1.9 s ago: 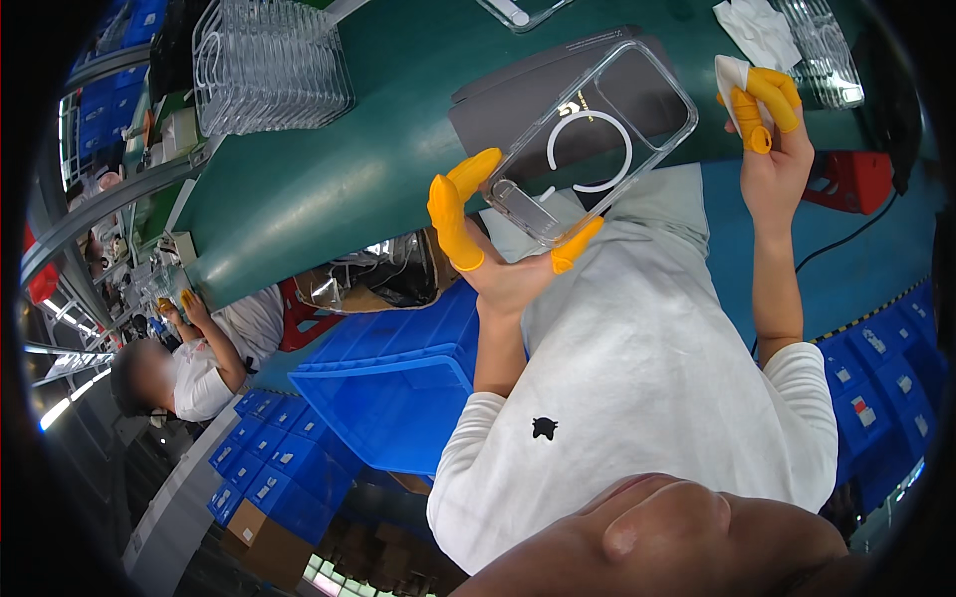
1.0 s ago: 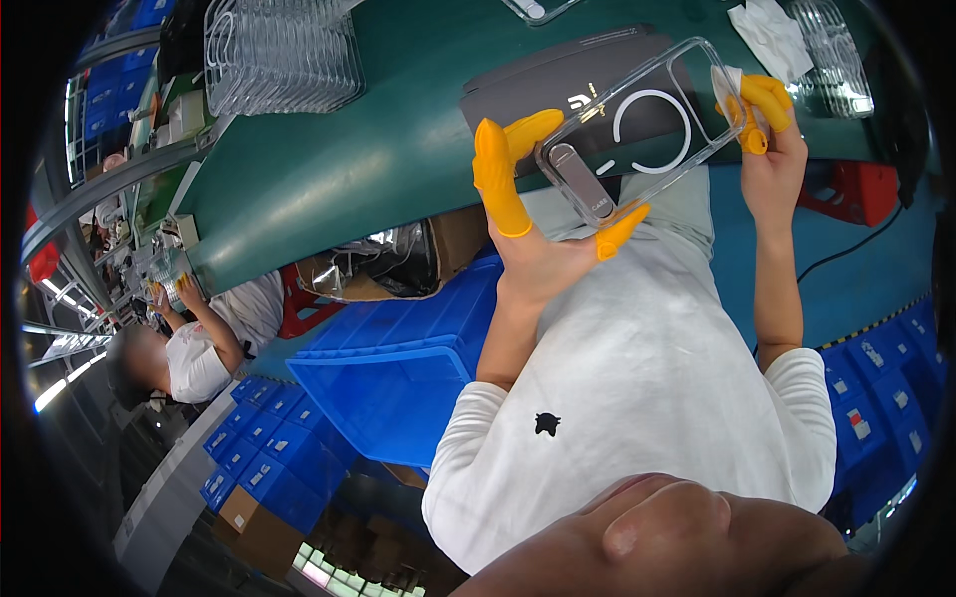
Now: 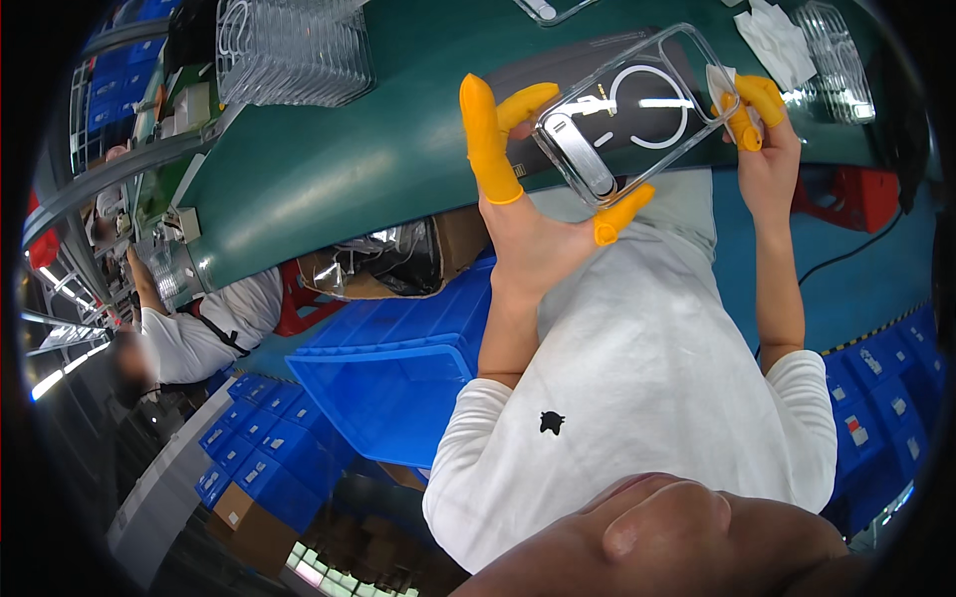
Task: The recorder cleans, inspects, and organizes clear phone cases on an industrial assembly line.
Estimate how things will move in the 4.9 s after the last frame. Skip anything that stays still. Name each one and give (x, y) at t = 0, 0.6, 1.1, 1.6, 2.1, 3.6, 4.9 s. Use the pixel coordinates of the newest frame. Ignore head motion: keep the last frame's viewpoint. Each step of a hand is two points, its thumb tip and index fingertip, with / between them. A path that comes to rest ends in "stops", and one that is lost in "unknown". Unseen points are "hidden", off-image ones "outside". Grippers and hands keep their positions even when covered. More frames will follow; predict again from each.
clear phone case with white ring: (638, 115) (601, 73) (206, 37) (236, 28) (237, 26) hidden hidden
clear phone case with white ring: (556, 7) (556, 7) (556, 7) (556, 7) (556, 7) (619, 55) (564, 108)
small white cleaning wipe: (720, 82) (684, 39) (667, 30) (667, 30) (673, 28) (827, 43) (589, 133)
left hand: (641, 194)/(473, 82) (598, 149)/(498, 38) (258, 22)/(151, 120) (275, 18)/(217, 85) (283, 26)/(227, 94) (579, 116)/(547, 13) (576, 161)/(511, 92)
right hand: (732, 113)/(728, 80) (699, 64)/(691, 37) (692, 62)/(680, 29) (689, 58)/(681, 30) (689, 55)/(684, 28) (839, 25)/(834, 8) (634, 129)/(610, 129)

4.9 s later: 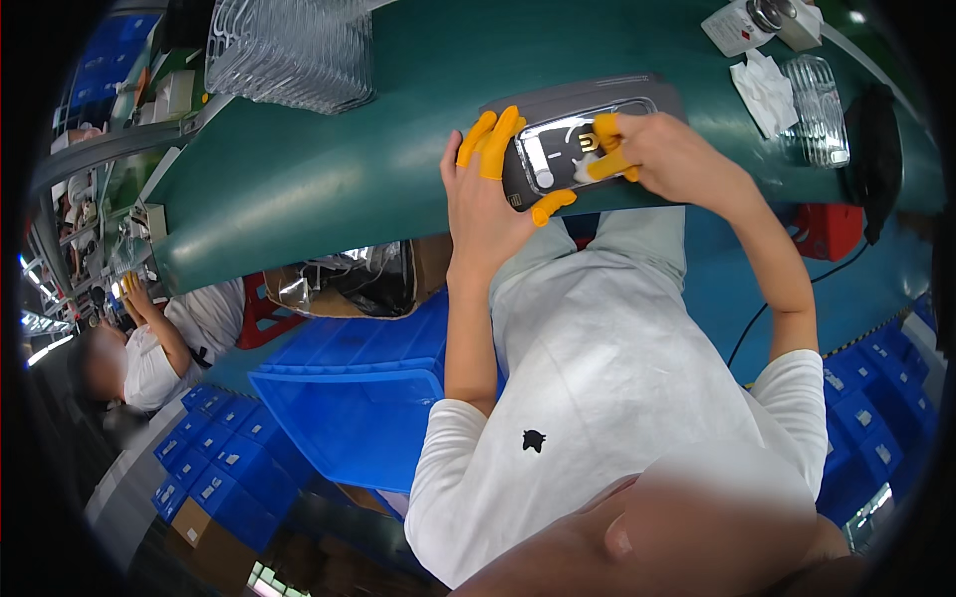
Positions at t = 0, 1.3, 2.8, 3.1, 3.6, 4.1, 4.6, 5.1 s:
small white cleaning wipe: (586, 167) (609, 168) (599, 172) (594, 126) (550, 146) (575, 178) (543, 172) (538, 136)
right hand: (629, 167)/(606, 166) (650, 167)/(639, 164) (643, 172)/(630, 169) (633, 143)/(614, 132) (603, 156)/(592, 149) (622, 172)/(600, 171) (586, 158)/(566, 156) (578, 145)/(551, 136)

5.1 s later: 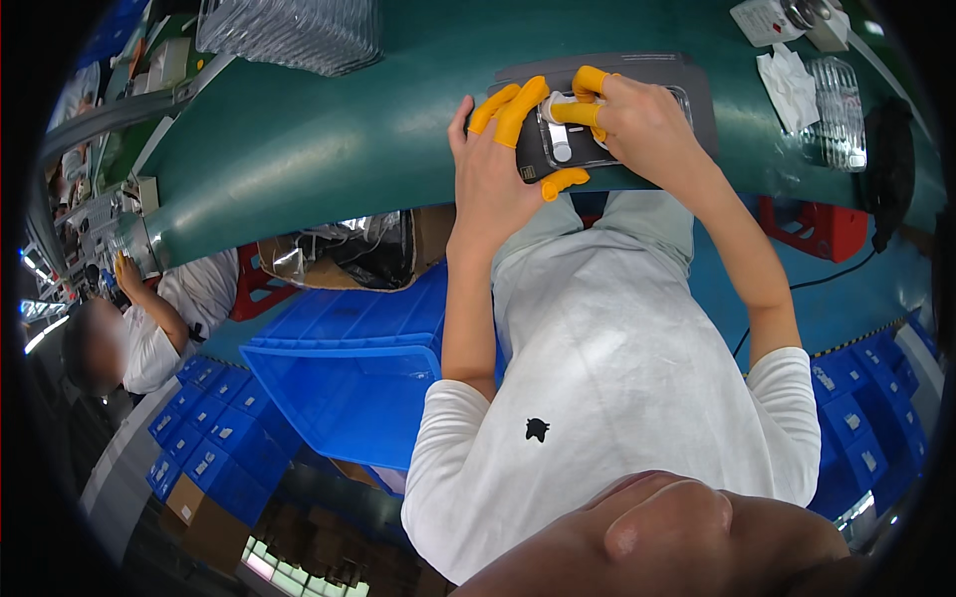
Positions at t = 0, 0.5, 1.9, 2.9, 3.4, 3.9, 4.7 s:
clear phone case with white ring: (600, 127) (606, 126) (618, 111) (610, 104) stops
small white cleaning wipe: (553, 107) (606, 95) (710, 98) (684, 75) (694, 95) (772, 98) (569, 139)
left hand: (583, 172)/(542, 93) (584, 173)/(541, 91) (545, 111)/(537, 98) (576, 163)/(530, 92) (585, 178)/(535, 91) stops
right hand: (595, 120)/(567, 108) (639, 122)/(631, 111) (732, 113)/(730, 97) (741, 126)/(733, 101) (730, 119)/(731, 104) (784, 79)/(769, 57) (610, 180)/(594, 155)

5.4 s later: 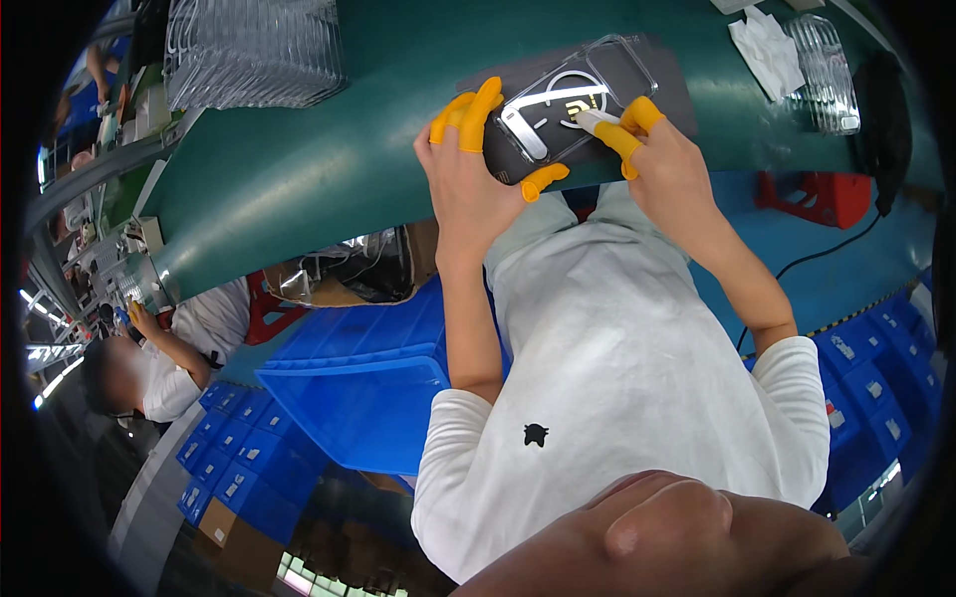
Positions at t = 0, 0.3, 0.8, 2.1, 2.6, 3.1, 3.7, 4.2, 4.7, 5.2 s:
clear phone case with white ring: (578, 99) (579, 100) (580, 100) (555, 88) (560, 91) (563, 95) (563, 88) (544, 106) (564, 84) (570, 87)
small white cleaning wipe: (592, 119) (587, 119) (588, 120) (616, 111) (612, 107) (601, 115) (516, 132) (552, 46) (510, 151) (657, 91)
left hand: (559, 173)/(499, 89) (557, 171)/(495, 90) (555, 171)/(490, 90) (543, 156)/(473, 88) (545, 158)/(473, 85) (553, 165)/(486, 92) (548, 164)/(484, 91) (558, 166)/(486, 82) (547, 163)/(472, 79) (566, 164)/(486, 74)
right hand: (631, 157)/(611, 130) (626, 157)/(618, 144) (621, 156)/(617, 145) (654, 151)/(644, 139) (650, 148)/(637, 126) (640, 154)/(626, 129) (558, 163)/(552, 150) (583, 82)/(569, 65) (558, 151)/(534, 143) (697, 118)/(678, 94)

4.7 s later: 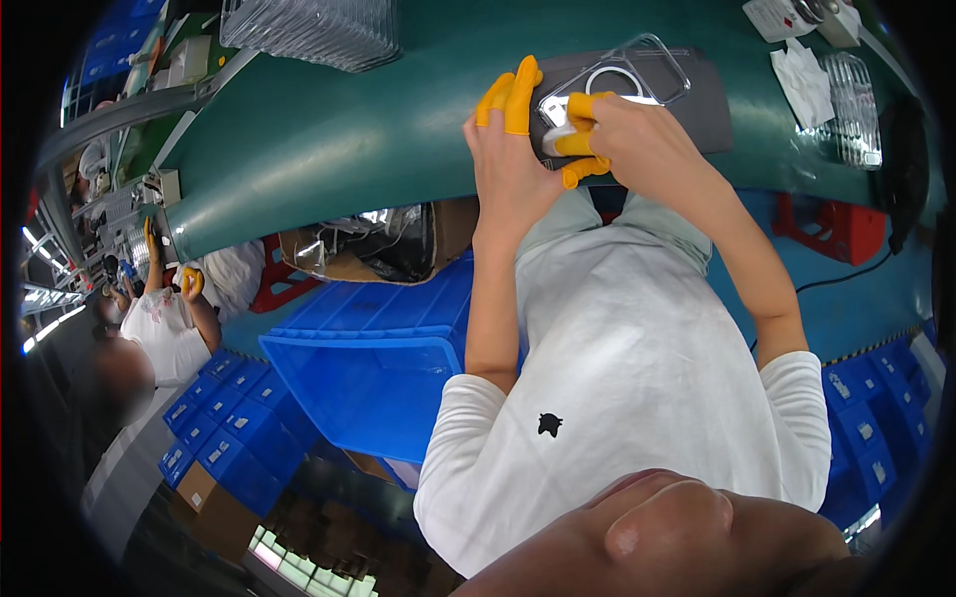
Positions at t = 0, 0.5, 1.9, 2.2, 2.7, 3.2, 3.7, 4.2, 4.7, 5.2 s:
clear phone case with white ring: (620, 85) (626, 88) (539, 64) (538, 60) (438, 125) (275, 166) (270, 159) (270, 159) (270, 159) hidden
small white cleaning wipe: (556, 142) (704, 105) (752, 48) stops
short stack of clear phone cases: (851, 110) (851, 110) (850, 108) (839, 95) (886, 112) (411, 151) (327, 129) (321, 129) (329, 123) (251, 141)
left hand: (589, 159)/(530, 67) (607, 163)/(546, 63) (552, 125)/(459, 79) (556, 121)/(470, 66) (492, 164)/(393, 160) (312, 146)/(263, 197) (335, 164)/(316, 166) (356, 129)/(313, 155) (374, 157)/(313, 149) (278, 145)/(230, 161)
right hand: (601, 149)/(580, 138) (735, 136)/(721, 110) (856, 116)/(887, 119) (831, 130)/(859, 120) (879, 150)/(901, 136) (476, 199)/(426, 101) (374, 159)/(356, 99) (398, 192)/(374, 132) (415, 164)/(388, 138) (413, 167)/(380, 147)

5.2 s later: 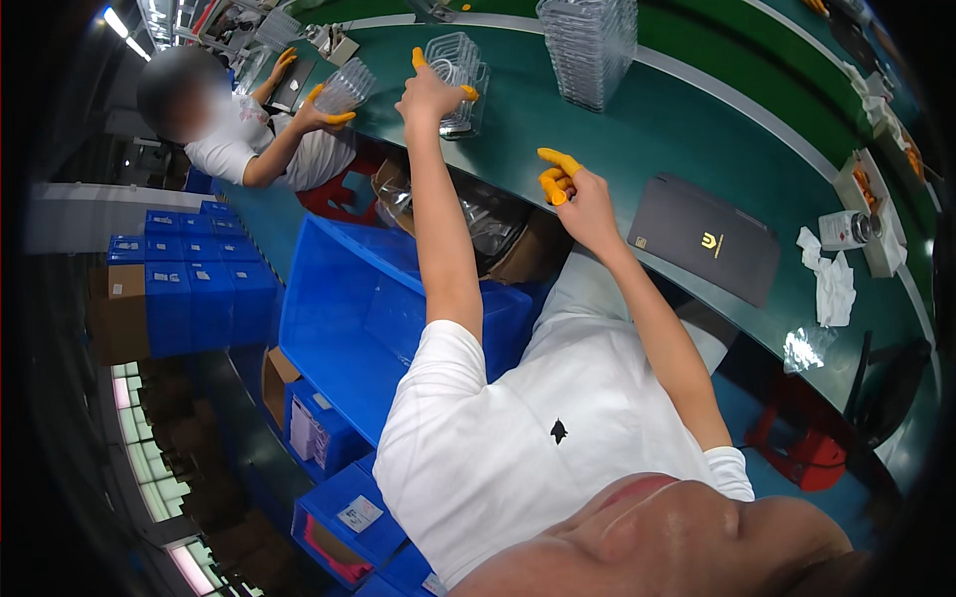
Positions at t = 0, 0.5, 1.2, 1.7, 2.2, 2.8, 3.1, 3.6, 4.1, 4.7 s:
short stack of clear phone cases: (454, 75) (461, 84) (465, 92) (602, 166) (689, 147) stops
tall stack of clear phone cases: (589, 48) (589, 48) (589, 48) (589, 48) (589, 48) (597, 30) (538, 34) (450, 52) stops
left hand: (470, 94)/(425, 72) (475, 101)/(435, 75) (488, 135)/(440, 113) (593, 222)/(569, 160) (634, 140)/(574, 92) (603, 110)/(547, 70) (558, 110)/(486, 72) (485, 112)/(435, 99) (483, 109)/(419, 94) (477, 109)/(413, 93)
right hand: (553, 185)/(545, 154) (557, 186)/(547, 152) (558, 183)/(552, 151) (677, 171)/(702, 142) (666, 213)/(682, 190) (671, 205)/(684, 178) (670, 205)/(683, 177) (667, 206)/(680, 177) (640, 223)/(640, 194) (608, 238)/(605, 219)

